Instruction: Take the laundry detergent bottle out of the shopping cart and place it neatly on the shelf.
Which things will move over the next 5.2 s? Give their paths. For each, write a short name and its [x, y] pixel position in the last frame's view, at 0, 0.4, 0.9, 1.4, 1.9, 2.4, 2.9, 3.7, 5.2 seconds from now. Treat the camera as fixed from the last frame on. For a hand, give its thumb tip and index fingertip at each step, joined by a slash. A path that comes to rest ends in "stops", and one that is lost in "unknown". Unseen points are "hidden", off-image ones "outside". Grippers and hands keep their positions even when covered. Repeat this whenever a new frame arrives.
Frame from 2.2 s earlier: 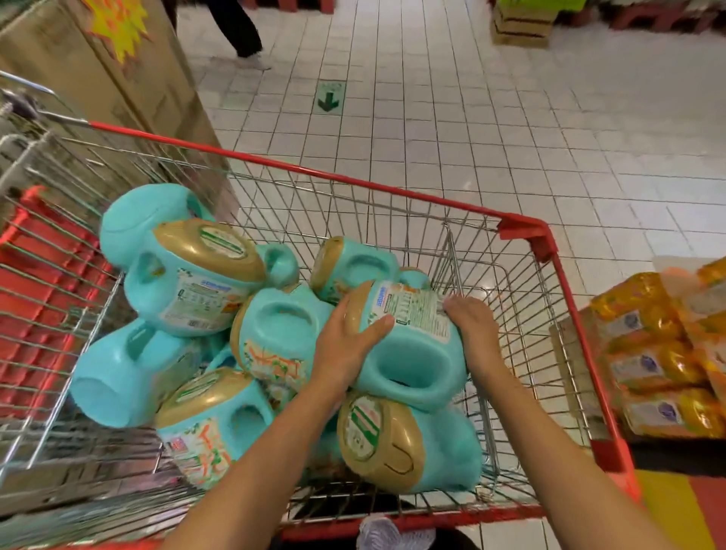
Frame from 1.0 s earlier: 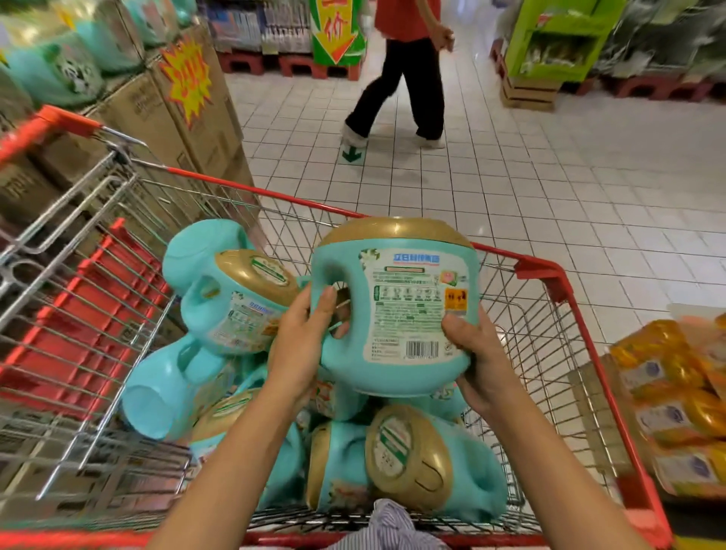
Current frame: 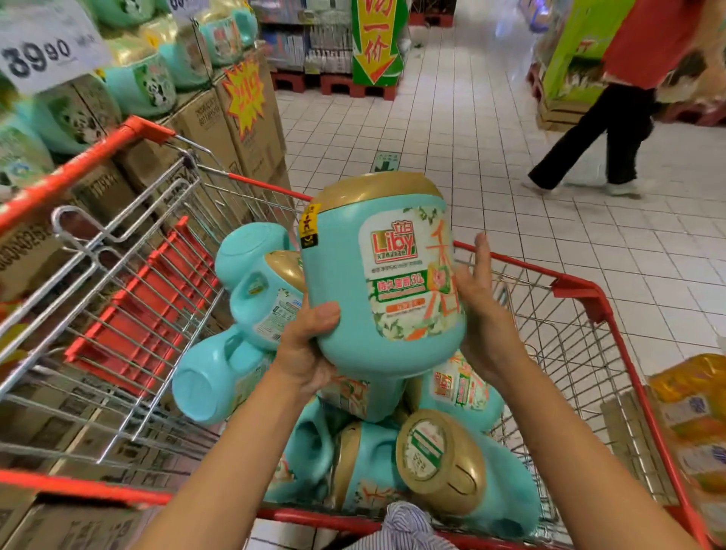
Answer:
teal detergent bottle with gold lid: [382, 276] [343, 274] [179, 371] hidden hidden hidden hidden hidden hidden
left hand: [353, 331]/[376, 275] [311, 293]/[291, 251] [119, 422]/[88, 385] unknown
right hand: [441, 273]/[461, 235] [388, 289]/[408, 241] [221, 368]/[227, 295] outside unknown

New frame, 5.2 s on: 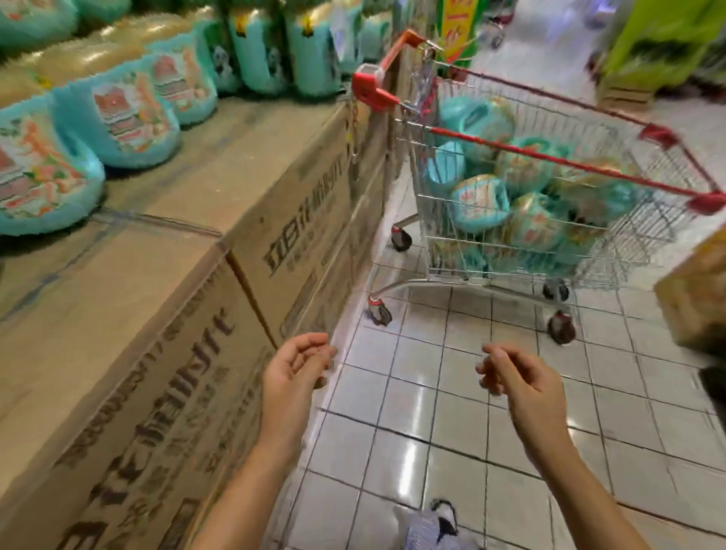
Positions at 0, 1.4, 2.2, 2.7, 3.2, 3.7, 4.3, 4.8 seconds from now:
teal detergent bottle with gold lid: [601, 191] [601, 191] [597, 174] [613, 110] [612, 93] [614, 67] [605, 75] [614, 58]
left hand: [327, 350]/[331, 340] [555, 139]/[557, 138] [569, 164]/[573, 169] [604, 92]/[587, 110] [598, 79]/[582, 94] [603, 84]/[579, 68] [589, 78]/[585, 80] [608, 60]/[586, 54]
right hand: [492, 352]/[478, 351] [633, 157]/[633, 151] [619, 151]/[621, 160] [666, 79]/[645, 89] [654, 69]/[642, 94] [626, 54]/[619, 59] [629, 67]/[620, 73] [622, 64]/[614, 67]

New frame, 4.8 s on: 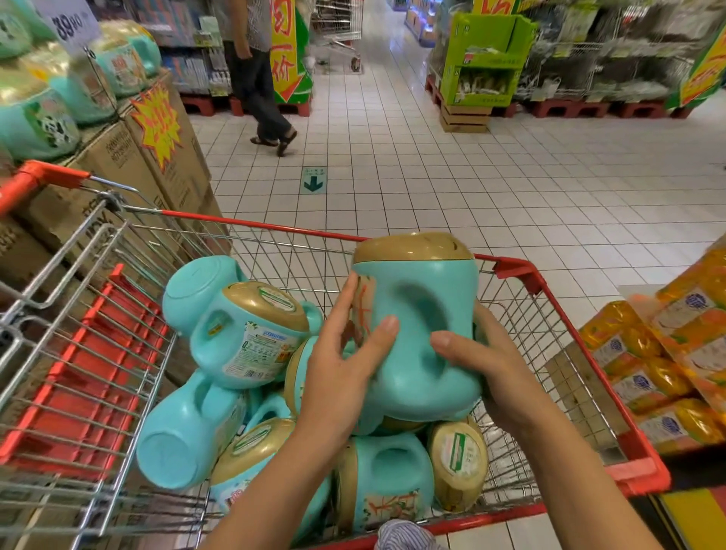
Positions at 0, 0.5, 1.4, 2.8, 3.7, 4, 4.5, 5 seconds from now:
teal detergent bottle with gold lid: [413, 327] [318, 333] hidden hidden hidden hidden hidden hidden
teal detergent bottle with gold lid: [301, 378] [301, 378] [301, 378] [301, 378] [301, 378] [301, 378] [301, 378] [337, 383]
left hand: [401, 325]/[360, 272] [258, 371]/[256, 314] unknown
right hand: [435, 351]/[425, 298] [379, 316]/[346, 303] unknown

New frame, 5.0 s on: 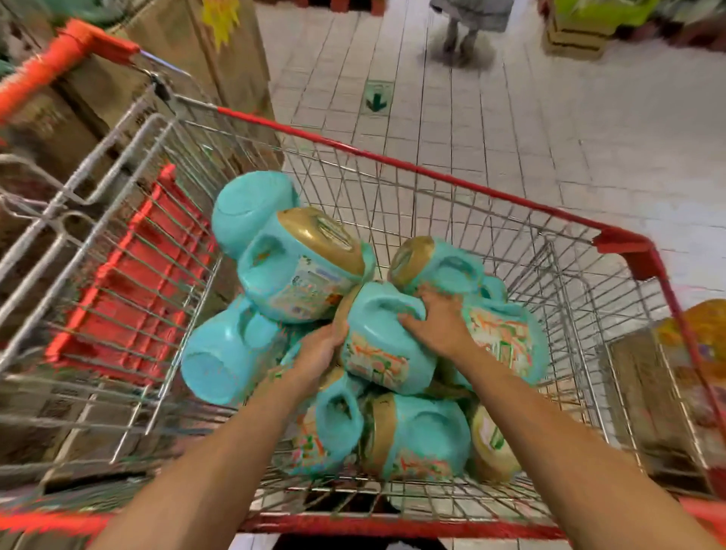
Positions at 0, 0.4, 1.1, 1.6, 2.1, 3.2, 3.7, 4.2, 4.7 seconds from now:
teal detergent bottle with gold lid: [386, 337] [394, 337] [398, 322] [210, 374] outside hidden hidden hidden hidden
left hand: [349, 325]/[358, 332] [355, 308]/[360, 316] [345, 302]/[355, 283] [140, 372]/[178, 313] unknown
right hand: [399, 314]/[411, 302] [424, 310]/[427, 305] [454, 318]/[450, 301] [304, 285]/[304, 309] outside unknown

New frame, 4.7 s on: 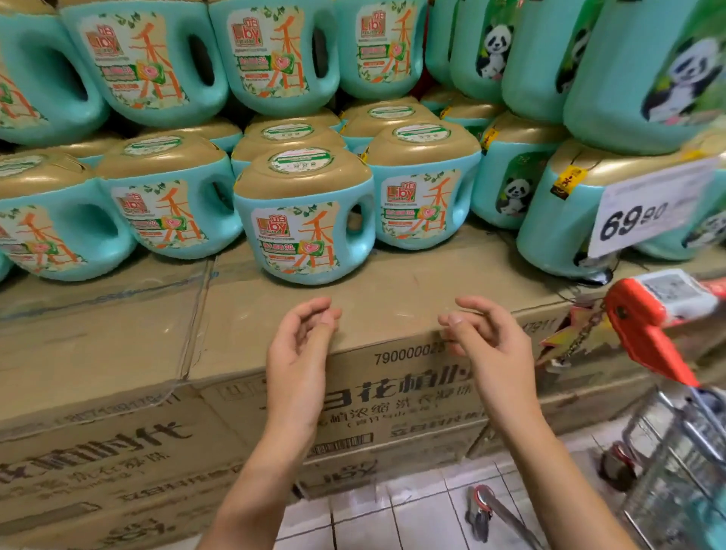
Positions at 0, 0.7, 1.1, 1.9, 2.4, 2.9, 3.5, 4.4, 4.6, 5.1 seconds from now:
left hand: [336, 321]/[341, 306] outside outside outside outside outside outside outside outside [693, 461]/[586, 345]
right hand: [455, 326]/[457, 314] outside outside outside unknown

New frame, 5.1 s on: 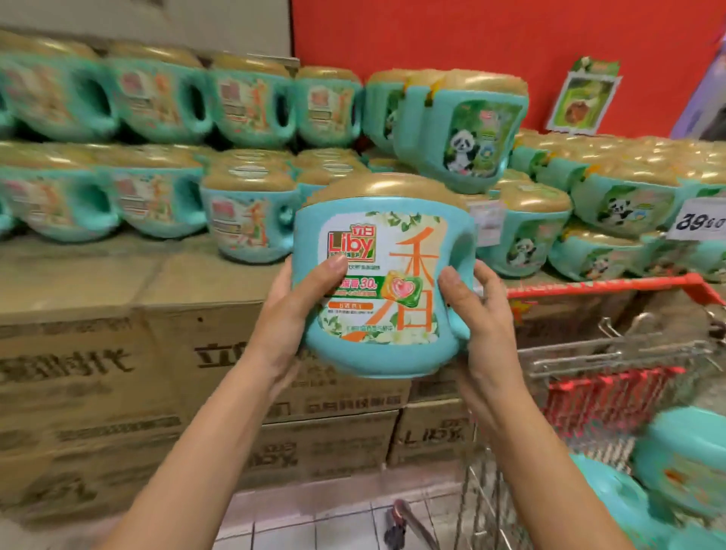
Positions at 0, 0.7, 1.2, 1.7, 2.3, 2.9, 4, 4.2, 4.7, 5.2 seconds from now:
teal detergent bottle with gold lid: [383, 276] [94, 221] [119, 213] [135, 206] [98, 196] hidden hidden hidden hidden hidden
teal detergent bottle with gold lid: [684, 463] [684, 463] [684, 463] [684, 463] [684, 463] [684, 463] [684, 463] outside outside outside
left hand: [343, 269]/[345, 250] [58, 230]/[61, 202] [97, 234]/[71, 203] [126, 234]/[90, 208] [114, 273]/[106, 257] [295, 502]/[308, 498] [675, 437]/[658, 434] [679, 457]/[646, 431] [714, 456]/[669, 424] outside
right hand: [438, 277]/[448, 259] [127, 234]/[172, 211] [143, 236]/[194, 213] [157, 223]/[201, 214] [224, 282]/[213, 284] outside outside outside outside outside

